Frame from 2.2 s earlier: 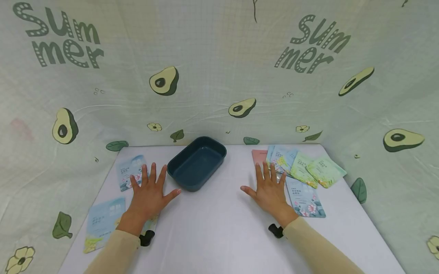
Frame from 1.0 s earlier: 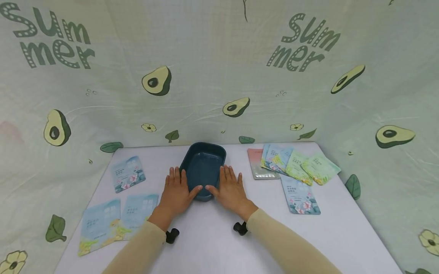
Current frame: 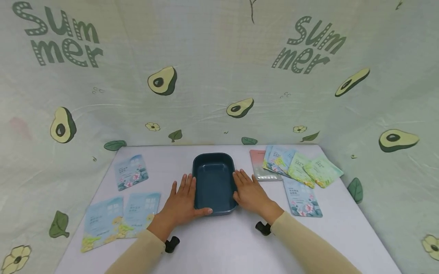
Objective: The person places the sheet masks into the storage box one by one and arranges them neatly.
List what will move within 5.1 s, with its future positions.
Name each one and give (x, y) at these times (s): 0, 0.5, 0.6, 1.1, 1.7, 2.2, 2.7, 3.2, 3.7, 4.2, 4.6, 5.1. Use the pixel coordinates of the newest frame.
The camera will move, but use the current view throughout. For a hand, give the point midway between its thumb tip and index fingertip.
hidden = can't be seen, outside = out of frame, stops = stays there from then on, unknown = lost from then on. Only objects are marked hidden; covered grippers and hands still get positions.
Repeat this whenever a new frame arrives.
pink and silver mask packet: (264, 165) (264, 165) (264, 165) (264, 165) (262, 168) (253, 182) (254, 183) (253, 184) (253, 186) (249, 192) (251, 185) (252, 182)
right hand: (235, 184) (234, 186) (234, 186) (246, 179) (260, 189) (256, 194) (252, 178) (254, 180) (253, 176) (251, 179) (254, 177) (257, 179)

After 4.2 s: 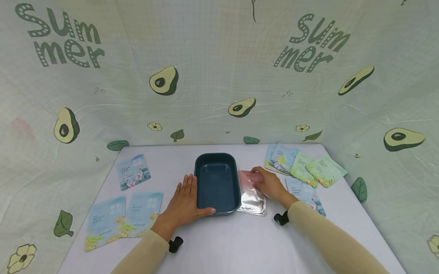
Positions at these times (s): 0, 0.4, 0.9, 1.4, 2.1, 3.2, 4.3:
pink and silver mask packet: (252, 192) (253, 185) (254, 182) (259, 178) (250, 165) (212, 183) (214, 186)
right hand: (254, 179) (257, 177) (260, 178) (267, 171) (259, 156) (217, 174) (239, 168)

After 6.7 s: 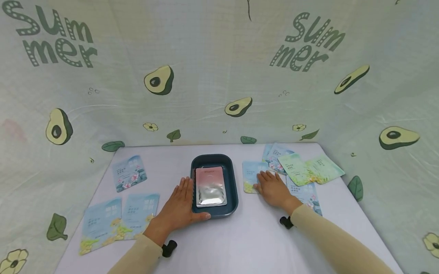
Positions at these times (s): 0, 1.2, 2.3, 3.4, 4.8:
blue and yellow mask packet: (256, 177) (254, 179) (252, 175) (242, 164) (209, 180)
right hand: (260, 182) (261, 173) (261, 168) (252, 156) (215, 171)

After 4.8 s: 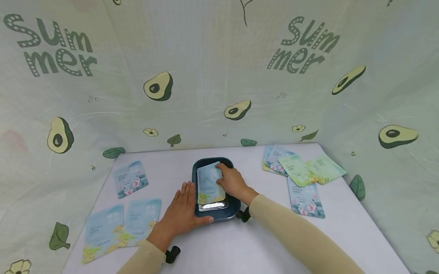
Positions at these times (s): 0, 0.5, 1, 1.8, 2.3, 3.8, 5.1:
green mask packet: (298, 170) (298, 170) (298, 170) (277, 168) (264, 173) (263, 174) (260, 171)
right hand: (216, 174) (219, 172) (261, 173) (270, 183) (262, 184) (270, 166) (267, 162)

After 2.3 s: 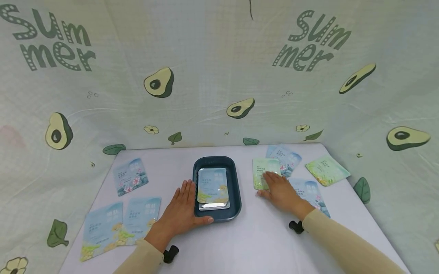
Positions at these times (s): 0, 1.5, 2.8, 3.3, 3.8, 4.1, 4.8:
green mask packet: (267, 174) (265, 175) (263, 172) (260, 170) (259, 168) (257, 165) (226, 172)
right hand: (264, 184) (273, 167) (270, 162) (269, 161) (268, 159) (267, 156) (235, 162)

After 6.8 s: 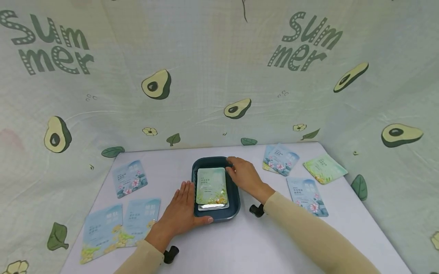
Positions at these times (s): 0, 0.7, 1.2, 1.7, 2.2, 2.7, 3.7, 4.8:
blue lotus-print mask packet: (283, 160) (282, 159) (273, 164) (268, 177) (270, 177) (270, 176) (271, 175) (266, 173)
right hand: (229, 165) (273, 168) (269, 182) (272, 182) (271, 171) (273, 169) (276, 164) (276, 166)

